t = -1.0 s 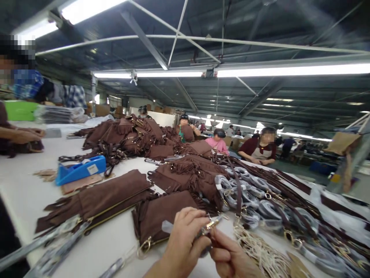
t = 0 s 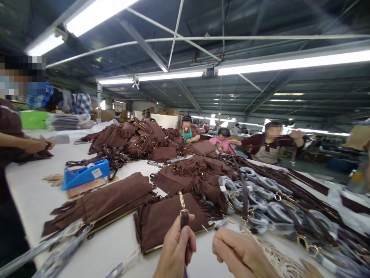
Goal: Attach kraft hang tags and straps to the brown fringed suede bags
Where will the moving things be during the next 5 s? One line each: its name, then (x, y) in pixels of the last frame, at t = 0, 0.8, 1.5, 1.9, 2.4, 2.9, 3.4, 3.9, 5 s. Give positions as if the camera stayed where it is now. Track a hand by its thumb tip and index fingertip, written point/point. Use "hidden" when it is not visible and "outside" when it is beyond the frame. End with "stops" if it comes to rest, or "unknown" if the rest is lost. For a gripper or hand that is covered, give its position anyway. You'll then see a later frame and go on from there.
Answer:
coiled strap in plastic wrap: (184, 228) (207, 230) outside (192, 275) (181, 267) stops
brown fringed suede bag with wristlet: (168, 221) (168, 221) (168, 221) (173, 216) (173, 223) (175, 220) (175, 220) (174, 225) (178, 224)
left hand: (189, 225)/(193, 218) (206, 233)/(214, 224) (231, 228)/(239, 236) (175, 236)/(176, 230) (170, 206)/(169, 214) (171, 211)/(173, 213) (180, 216)/(181, 218) (185, 212)/(189, 208) (161, 225)/(175, 208)
right hand: (212, 239)/(220, 262) (211, 232)/(216, 252) (224, 254)/(223, 269) (217, 241)/(218, 253) (191, 236)/(189, 241) (193, 237)/(189, 241) (193, 228)/(193, 236) (193, 223)/(196, 233) (195, 224)/(199, 234)

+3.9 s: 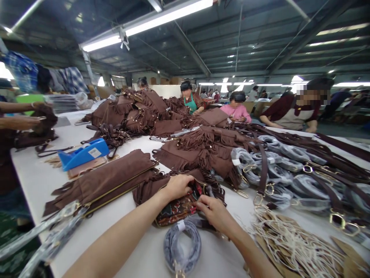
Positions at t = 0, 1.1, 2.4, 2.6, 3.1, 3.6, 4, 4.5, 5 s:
coiled strap in plastic wrap: (182, 246) (182, 246) (182, 246) (182, 246) (182, 246) (182, 246) (182, 246) (163, 271) (162, 267)
brown fringed suede bag with wristlet: (179, 197) (184, 197) (184, 194) (184, 195) (185, 195) (186, 197) (188, 197) (189, 204) (189, 204)
left hand: (188, 189)/(193, 185) (160, 205)/(175, 187) (156, 203)/(168, 189) (155, 206)/(172, 200) (165, 205)/(171, 201) (168, 209)/(173, 206) (169, 207)/(170, 216) (198, 228)/(193, 231) (193, 221)/(183, 225)
right hand: (197, 202)/(200, 213) (199, 203)/(204, 213) (167, 202)/(171, 210) (172, 200)/(175, 209) (174, 213)/(177, 219) (171, 212)/(172, 220) (181, 196)/(178, 202) (181, 193)/(180, 194) (197, 179)/(189, 185)

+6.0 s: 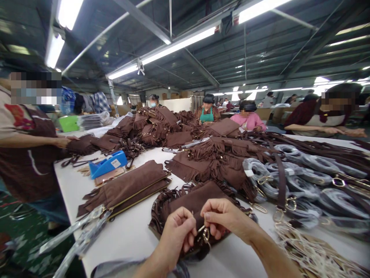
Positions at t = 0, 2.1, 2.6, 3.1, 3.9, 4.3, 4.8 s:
coiled strap in plastic wrap: (178, 271) hidden (205, 236) hidden hidden hidden hidden
brown fringed suede bag with wristlet: (195, 208) (199, 215) (191, 213) (190, 206) (189, 209) (187, 214) (183, 215)
left hand: (198, 216)/(191, 224) (176, 223)/(176, 231) (168, 213)/(173, 219) (169, 231)/(179, 236) (202, 242)/(202, 233) (235, 229)/(237, 223) (209, 218)/(212, 217)

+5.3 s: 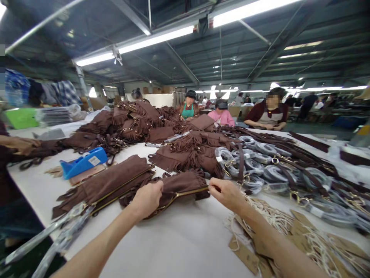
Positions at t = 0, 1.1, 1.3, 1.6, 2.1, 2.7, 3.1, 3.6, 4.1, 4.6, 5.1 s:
kraft hang tag with string: (243, 254) (243, 254) (243, 254) (243, 254) (239, 256) (263, 242) (232, 274) (168, 256) (164, 244) (160, 233) (157, 223)
left hand: (158, 194)/(162, 196) (164, 217)/(166, 220) (148, 205)/(150, 209) (143, 210)/(144, 211) (200, 241)/(204, 241) (228, 234)/(230, 241) (198, 244)/(200, 252) (166, 240)/(172, 247) (124, 222)/(125, 226) (134, 222)/(135, 227) (143, 223)/(147, 217)
right hand: (213, 187)/(215, 194) (200, 210)/(205, 218) (208, 197)/(212, 205) (216, 200)/(218, 207) (245, 269)/(231, 253) (271, 238)/(255, 230) (234, 259)/(224, 253) (168, 240)/(168, 246) (158, 215)/(151, 205) (147, 213)/(149, 220) (157, 202)/(155, 205)

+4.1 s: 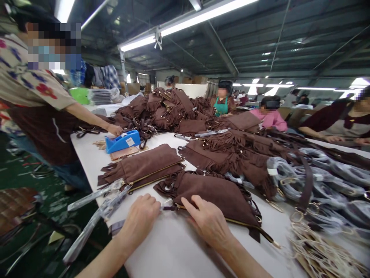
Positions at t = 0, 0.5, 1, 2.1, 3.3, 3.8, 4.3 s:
kraft hang tag with string: (221, 267) (215, 251) (210, 236) (204, 231) (177, 209) (179, 224) (183, 217)
left hand: (157, 209)/(157, 214) (167, 213)/(167, 217) (177, 218)/(180, 212) (195, 220)/(200, 213) (175, 244)/(175, 252) (177, 258)/(175, 254) (168, 205)/(170, 205)
right hand: (191, 213)/(184, 200) (181, 208)/(182, 215) (198, 203)/(194, 205) (201, 201)/(199, 206) (176, 240)/(167, 224) (182, 257)/(186, 259) (184, 206)/(186, 215)

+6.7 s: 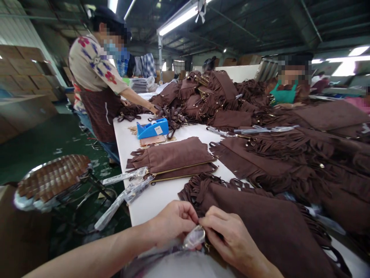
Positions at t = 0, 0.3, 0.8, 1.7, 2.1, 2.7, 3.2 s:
brown fringed suede bag with wristlet: (260, 232) (249, 223) (258, 228) (269, 236) (272, 237) (270, 234) (274, 237)
left hand: (198, 230)/(197, 222) (190, 225)/(197, 229) (193, 224)/(197, 233) (189, 222)/(192, 227) (188, 218)/(193, 226) (186, 228)/(195, 238) (186, 230)/(192, 240)

